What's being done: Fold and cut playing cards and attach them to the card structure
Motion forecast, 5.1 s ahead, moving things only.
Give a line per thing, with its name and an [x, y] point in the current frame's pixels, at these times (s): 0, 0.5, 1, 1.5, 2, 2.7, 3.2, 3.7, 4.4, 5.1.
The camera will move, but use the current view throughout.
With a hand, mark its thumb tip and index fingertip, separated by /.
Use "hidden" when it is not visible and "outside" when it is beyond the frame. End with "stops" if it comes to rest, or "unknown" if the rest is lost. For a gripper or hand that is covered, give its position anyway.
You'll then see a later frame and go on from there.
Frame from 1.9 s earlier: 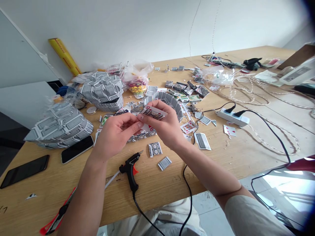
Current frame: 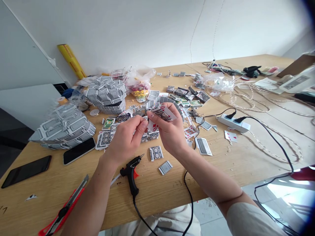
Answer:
folded queen of diamonds card: [159, 117] [143, 115] [141, 131] [141, 131] [143, 131] [145, 131] [142, 134] [143, 132] [147, 132] [149, 131]
left hand: [147, 123]/[145, 132] [128, 114]/[128, 120] [134, 122]/[134, 125] [135, 121]/[134, 118] [134, 118]/[136, 119] [136, 118]/[139, 124] [141, 123]/[140, 124] [139, 117]/[137, 126] [139, 119]/[138, 128] [147, 124]/[141, 130]
right hand: [147, 113]/[162, 111] [141, 120]/[144, 113] [137, 129]/[139, 126] [137, 126]/[143, 128] [140, 122]/[143, 120] [144, 123]/[138, 117] [142, 125]/[138, 118] [142, 123]/[141, 117] [144, 121]/[144, 114] [147, 118]/[145, 113]

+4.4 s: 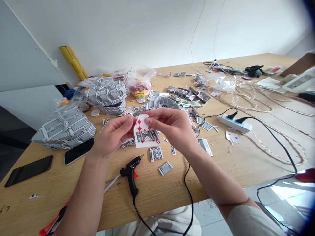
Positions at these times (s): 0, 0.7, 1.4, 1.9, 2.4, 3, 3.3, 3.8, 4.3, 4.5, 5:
left hand: [138, 119]/[138, 129] [146, 125]/[141, 130] [140, 123]/[141, 125] [141, 123]/[140, 125] [141, 124]/[141, 128] [140, 124]/[142, 127] [139, 123]/[140, 128] [140, 123]/[142, 131] [143, 125]/[141, 133] [141, 123]/[138, 135] [141, 126]/[140, 132]
right hand: [143, 121]/[143, 115] [146, 119]/[144, 114] [144, 122]/[141, 117] [142, 122]/[141, 116] [143, 123]/[141, 118] [143, 122]/[143, 118] [142, 122]/[142, 118] [142, 121]/[147, 113] [144, 119]/[154, 113] stops

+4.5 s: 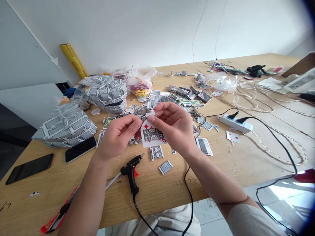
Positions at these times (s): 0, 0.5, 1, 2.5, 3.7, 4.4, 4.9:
folded queen of diamonds card: [152, 132] [152, 132] [149, 135] [145, 139] [144, 120] [146, 117] [143, 114]
left hand: [143, 121]/[139, 134] [142, 125]/[141, 131] [140, 125]/[137, 133] [136, 122]/[133, 133] [137, 122]/[140, 117] [138, 120]/[138, 117] [138, 122]/[137, 118]
right hand: [145, 117]/[154, 110] [145, 120]/[156, 111] [140, 125]/[151, 114] [139, 126]/[141, 121] [143, 124]/[144, 116] [146, 125]/[143, 111] [142, 124]/[147, 108]

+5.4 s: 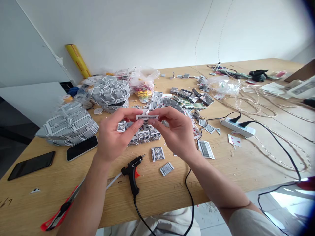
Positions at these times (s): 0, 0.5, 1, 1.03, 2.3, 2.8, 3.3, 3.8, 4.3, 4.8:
left hand: [143, 121]/[141, 113] [143, 123]/[142, 118] [144, 122]/[144, 121] [144, 122]/[145, 121] [145, 121]/[144, 118] [145, 121]/[145, 118] [146, 120]/[146, 119] [144, 121]/[144, 122] [141, 119]/[140, 120] [143, 119]/[143, 121]
right hand: [149, 120]/[148, 116] [147, 122]/[147, 118] [149, 122]/[149, 120] [149, 121]/[149, 120] [152, 122]/[156, 114] [148, 123]/[152, 114] [150, 122]/[154, 113] [150, 123]/[153, 114] [146, 121]/[145, 121] [145, 124]/[145, 123]

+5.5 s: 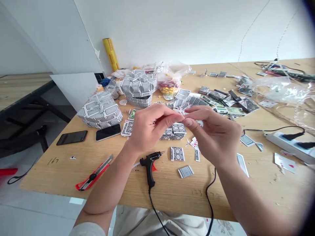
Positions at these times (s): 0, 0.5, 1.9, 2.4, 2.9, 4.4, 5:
left hand: [184, 116]/[181, 120] [184, 116]/[179, 121] [181, 125]/[183, 104] [182, 126]/[187, 105] [184, 128]/[184, 108] [183, 130]/[193, 105] [180, 119]/[183, 117]
right hand: [183, 120]/[184, 122] [182, 120]/[183, 124] [189, 110]/[184, 119] [180, 118]/[185, 117] [182, 118]/[189, 120] [187, 113]/[180, 116] [180, 119]/[183, 125]

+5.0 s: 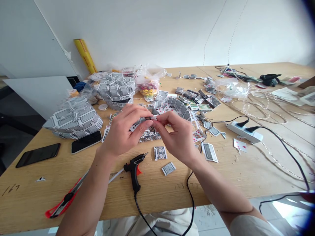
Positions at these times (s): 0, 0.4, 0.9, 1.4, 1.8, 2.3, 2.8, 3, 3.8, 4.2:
folded queen of diamonds card: [153, 119] [152, 122] [153, 122] [154, 123] [152, 124] [153, 123] [169, 149] [174, 165] [175, 176] [175, 176]
trimmed black-patterned playing card: hidden hidden hidden [145, 124] [142, 123] [141, 121] [144, 128] [147, 148] [156, 192] [158, 201]
black hot glue gun: [133, 168] [133, 168] [133, 168] [133, 168] [133, 168] [133, 168] [133, 168] [133, 168] [134, 167] [152, 155]
left hand: [152, 122]/[154, 119] [147, 118]/[148, 115] [149, 118]/[148, 115] [149, 120]/[144, 125] [147, 117]/[144, 121] [140, 115]/[137, 120] [140, 119]/[138, 125] [146, 134]/[143, 142] [138, 186]/[131, 193] [150, 170]/[145, 174]
right hand: [152, 121]/[156, 126] [150, 124]/[153, 117] [152, 119]/[151, 112] [150, 124]/[149, 112] [144, 135]/[145, 112] [149, 132]/[148, 112] [168, 157]/[162, 144] [171, 166]/[164, 150] [158, 206]/[159, 196] [163, 211]/[164, 211]

